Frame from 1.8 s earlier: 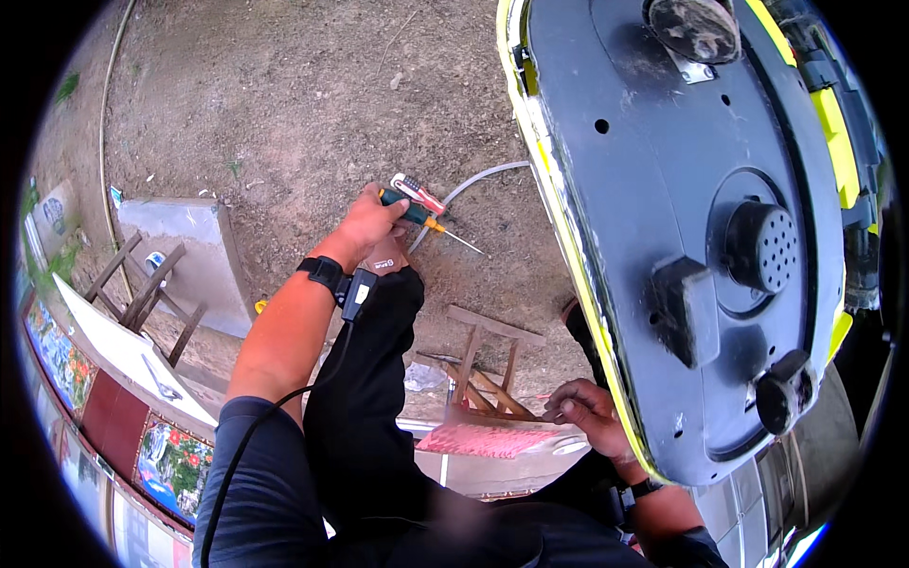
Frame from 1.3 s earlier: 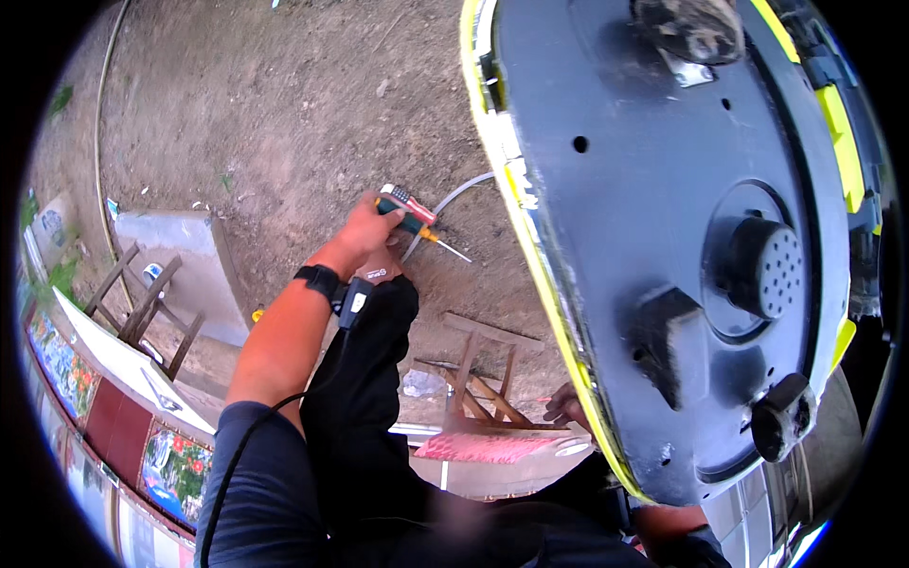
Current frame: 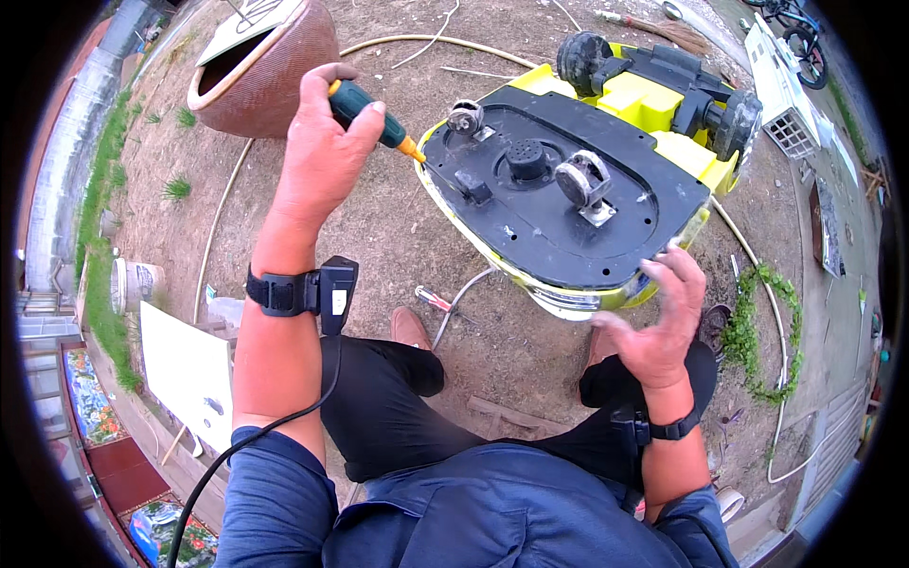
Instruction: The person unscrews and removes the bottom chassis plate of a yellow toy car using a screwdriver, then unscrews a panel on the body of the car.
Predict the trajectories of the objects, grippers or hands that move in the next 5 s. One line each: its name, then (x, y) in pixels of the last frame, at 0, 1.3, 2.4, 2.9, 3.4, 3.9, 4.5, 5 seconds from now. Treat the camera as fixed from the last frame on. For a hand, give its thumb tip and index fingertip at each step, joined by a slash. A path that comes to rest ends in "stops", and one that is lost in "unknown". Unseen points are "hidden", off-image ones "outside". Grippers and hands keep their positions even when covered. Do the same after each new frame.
green and yellow screwdriver: (391, 133) (448, 108) (447, 116) (453, 110) (447, 111) (435, 110) (387, 119) (381, 123)
yellow toy car with gray chassis plate: (582, 163) (588, 158) (587, 159) (588, 158) (590, 158) (587, 158) (599, 149) (599, 150)
left hand: (378, 107)/(350, 76) (445, 88)/(444, 52) (453, 71)/(405, 66) (439, 87)/(442, 70) (450, 82)/(431, 80) (442, 84)/(429, 62) (392, 102)/(385, 63) (385, 93)/(380, 72)
right hand: (596, 309)/(649, 263) (581, 282)/(608, 247) (585, 279)/(607, 243) (584, 277)/(608, 244) (584, 276)/(609, 240) (559, 278)/(581, 236) (465, 234)/(476, 226) (453, 244)/(471, 223)

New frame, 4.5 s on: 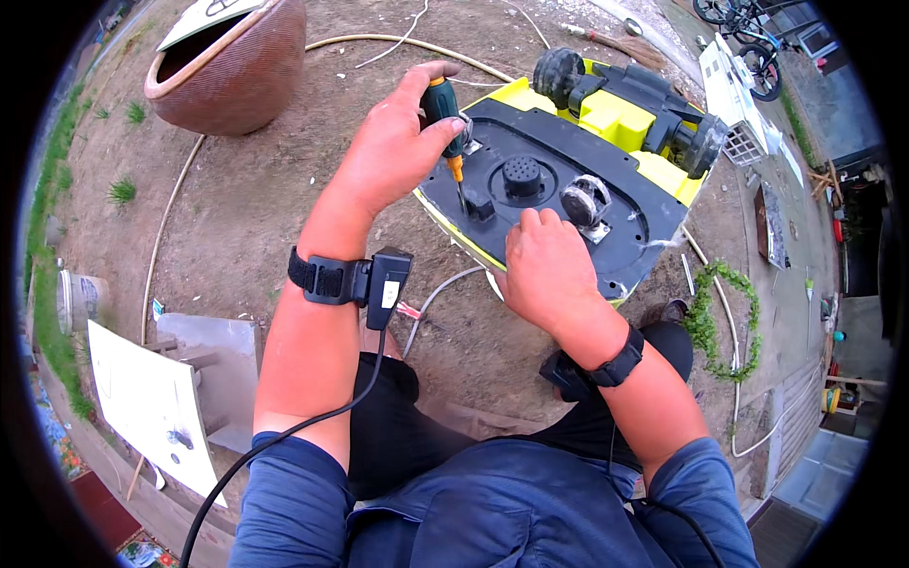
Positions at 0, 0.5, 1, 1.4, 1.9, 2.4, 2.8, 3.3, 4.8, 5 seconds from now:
green and yellow screwdriver: (449, 139) (439, 143) (448, 139) (450, 131) (508, 209) (565, 247) (676, 376) hidden (697, 377) (711, 391)
yellow toy car with gray chassis plate: (579, 165) (565, 162) (572, 160) (573, 154) (619, 221) (641, 234) (678, 284) (706, 298) stops
left hand: (462, 123)/(449, 76) (454, 111)/(436, 84) (463, 111)/(451, 73) (466, 107)/(455, 63) (525, 195)/(515, 137) (567, 259)/(600, 197) (660, 389)/(701, 356) (701, 401)/(715, 384) (690, 388)/(699, 366) (705, 398)/(719, 377)
right hand: (513, 262)/(521, 253) (495, 271)/(513, 250) (502, 265)/(519, 244) (501, 261)/(522, 236) (541, 326)/(560, 300) (558, 352)/(579, 316) (604, 410)/(629, 373) (630, 414)/(657, 379) (638, 405)/(662, 370) (639, 405)/(663, 371)

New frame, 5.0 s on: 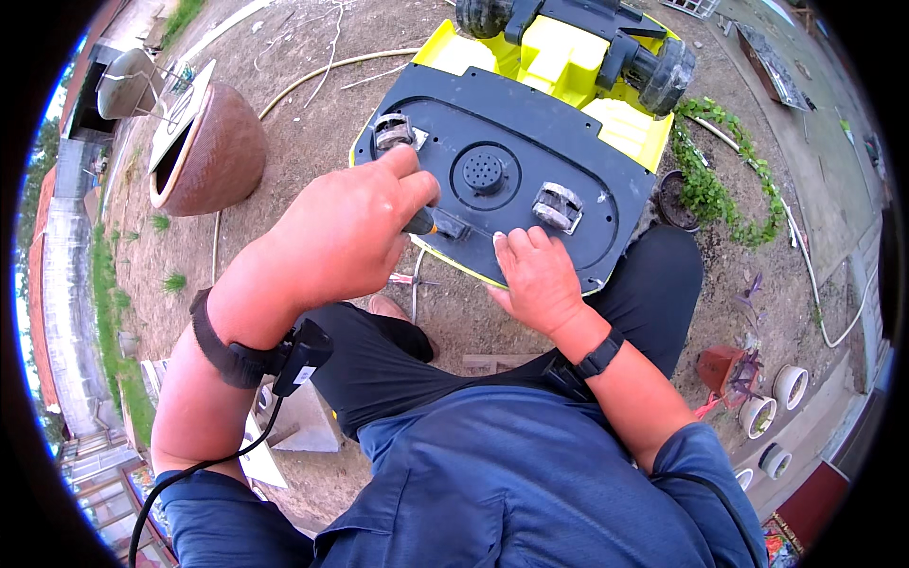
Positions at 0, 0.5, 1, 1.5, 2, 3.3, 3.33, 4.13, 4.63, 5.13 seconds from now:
green and yellow screwdriver: (420, 223) (422, 216) (418, 218) (414, 211) (415, 216) (410, 204) (398, 197) (377, 213) (362, 261) (368, 318)
yellow toy car with gray chassis plate: (517, 131) (517, 129) (516, 132) (515, 130) (515, 132) (513, 133) (516, 131) (509, 133) (503, 136) (504, 145)
left hand: (410, 234)/(410, 201) (413, 229)/(420, 189) (422, 228)/(414, 200) (413, 223)/(418, 185) (407, 228)/(418, 185) (418, 209)/(395, 192) (411, 202)/(389, 187) (382, 210)/(364, 196) (346, 276)/(337, 256) (357, 346)/(350, 315)

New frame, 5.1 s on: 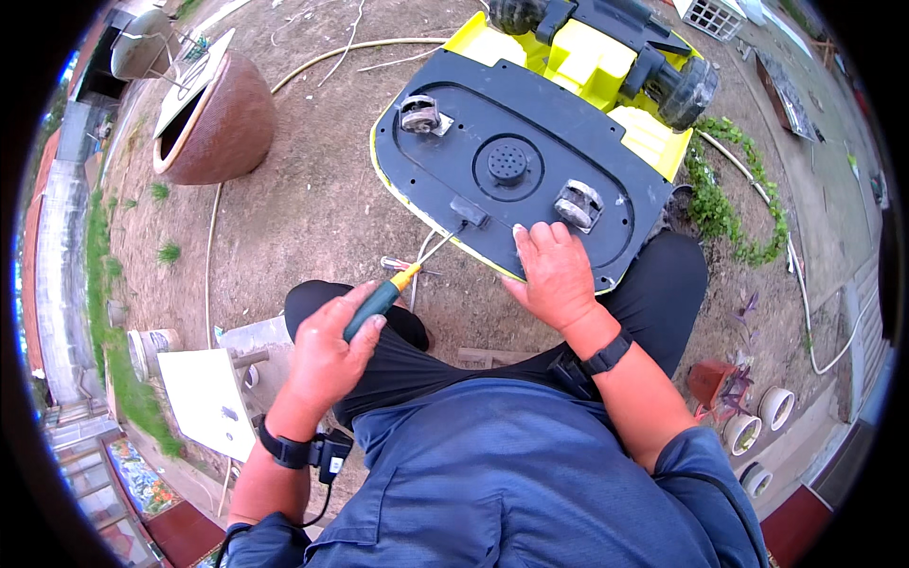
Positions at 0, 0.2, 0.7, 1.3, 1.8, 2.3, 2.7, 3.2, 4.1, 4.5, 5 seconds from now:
green and yellow screwdriver: (391, 293) (392, 309) (385, 323) (330, 235) (349, 194) (379, 173) (409, 182) (476, 163) (539, 153) (535, 154) (514, 152)
yellow toy car with gray chassis plate: (543, 132) (539, 137) (520, 135) (505, 110) (498, 108) (517, 110) (534, 110) (565, 111) (597, 116) (594, 115) (585, 112)
left hand: (376, 322)/(370, 287) (383, 336)/(375, 305) (377, 347)/(375, 320) (311, 251)/(300, 237) (331, 208)/(319, 188) (369, 199)/(368, 163) (399, 207)/(401, 171) (442, 182)/(467, 160) (513, 151)/(529, 150) (508, 157)/(528, 146) (498, 163)/(503, 140)
right hand: (510, 281)/(518, 230) (507, 286)/(515, 234) (497, 284)/(504, 234) (499, 253)/(497, 198) (492, 239)/(494, 186) (506, 250)/(507, 196) (515, 255)/(520, 203) (532, 252)/(541, 201) (555, 238)/(564, 193) (553, 237)/(561, 194) (547, 250)/(555, 202)

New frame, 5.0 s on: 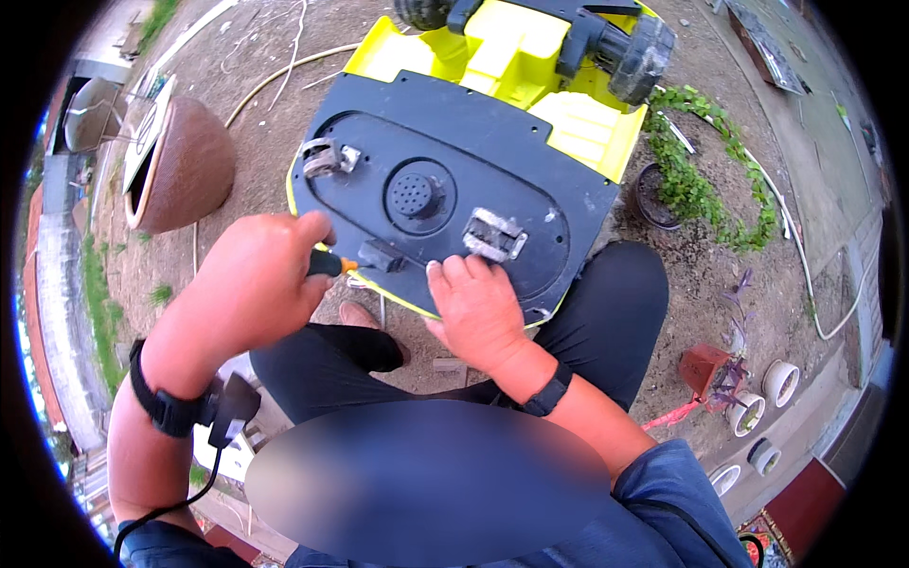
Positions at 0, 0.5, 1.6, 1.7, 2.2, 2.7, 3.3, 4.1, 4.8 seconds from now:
green and yellow screwdriver: (330, 264) (319, 287) (277, 334) (257, 332) hidden hidden (253, 289) hidden hidden
yellow toy car with gray chassis plate: (469, 142) (457, 154) (455, 151) (449, 149) (381, 142) (382, 141) (377, 141) (379, 133) (375, 151)
left hand: (310, 286)/(315, 254) (303, 306)/(299, 280) (289, 362)/(276, 323) (281, 359)/(271, 326) (258, 294)/(246, 287) (248, 278)/(243, 273) (260, 301)/(256, 287) (247, 327)/(271, 311) (246, 275)/(236, 262)
right hand: (435, 320)/(436, 268) (426, 328)/(425, 279) (418, 362)/(418, 315) (407, 360)/(409, 312) (267, 277)/(262, 260) (287, 263)/(291, 257) (290, 281)/(294, 272) (285, 290)/(287, 276) (289, 295)/(291, 278)

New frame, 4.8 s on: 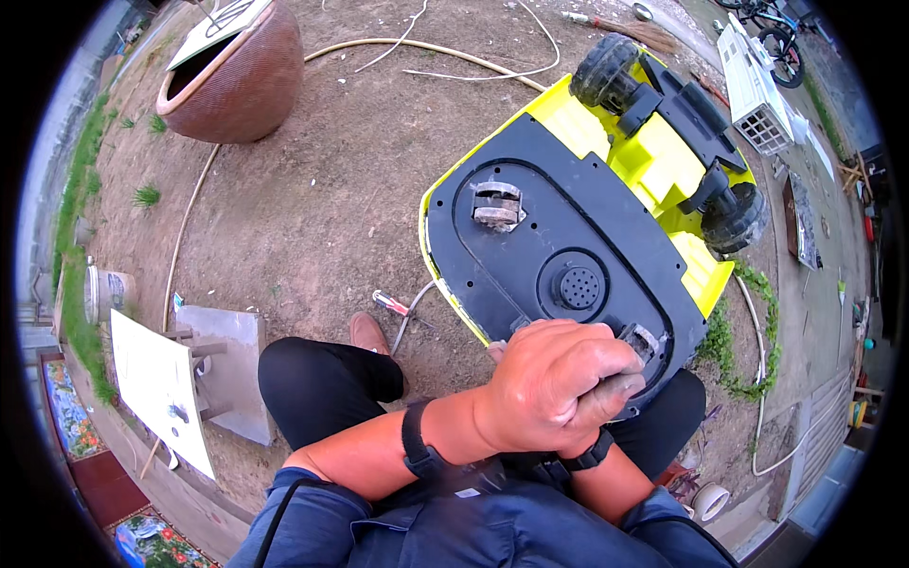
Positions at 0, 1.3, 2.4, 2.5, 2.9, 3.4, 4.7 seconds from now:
green and yellow screwdriver: hidden hidden hidden (611, 477) (589, 429) (588, 430) (589, 453)
yellow toy car with gray chassis plate: (589, 227) (602, 233) (619, 253) stops
left hand: (631, 383)/(630, 364) (636, 442)/(649, 419) (582, 464)/(625, 439) (586, 473)/(630, 448) (569, 471)/(597, 438) (577, 462)/(593, 433) (580, 462)/(630, 442)
right hand: (508, 366)/(519, 346) (503, 397)/(516, 367) (557, 425)/(581, 395) (560, 431)/(581, 402) (563, 439)/(583, 411) (563, 448)/(585, 412) (541, 407)/(559, 391)

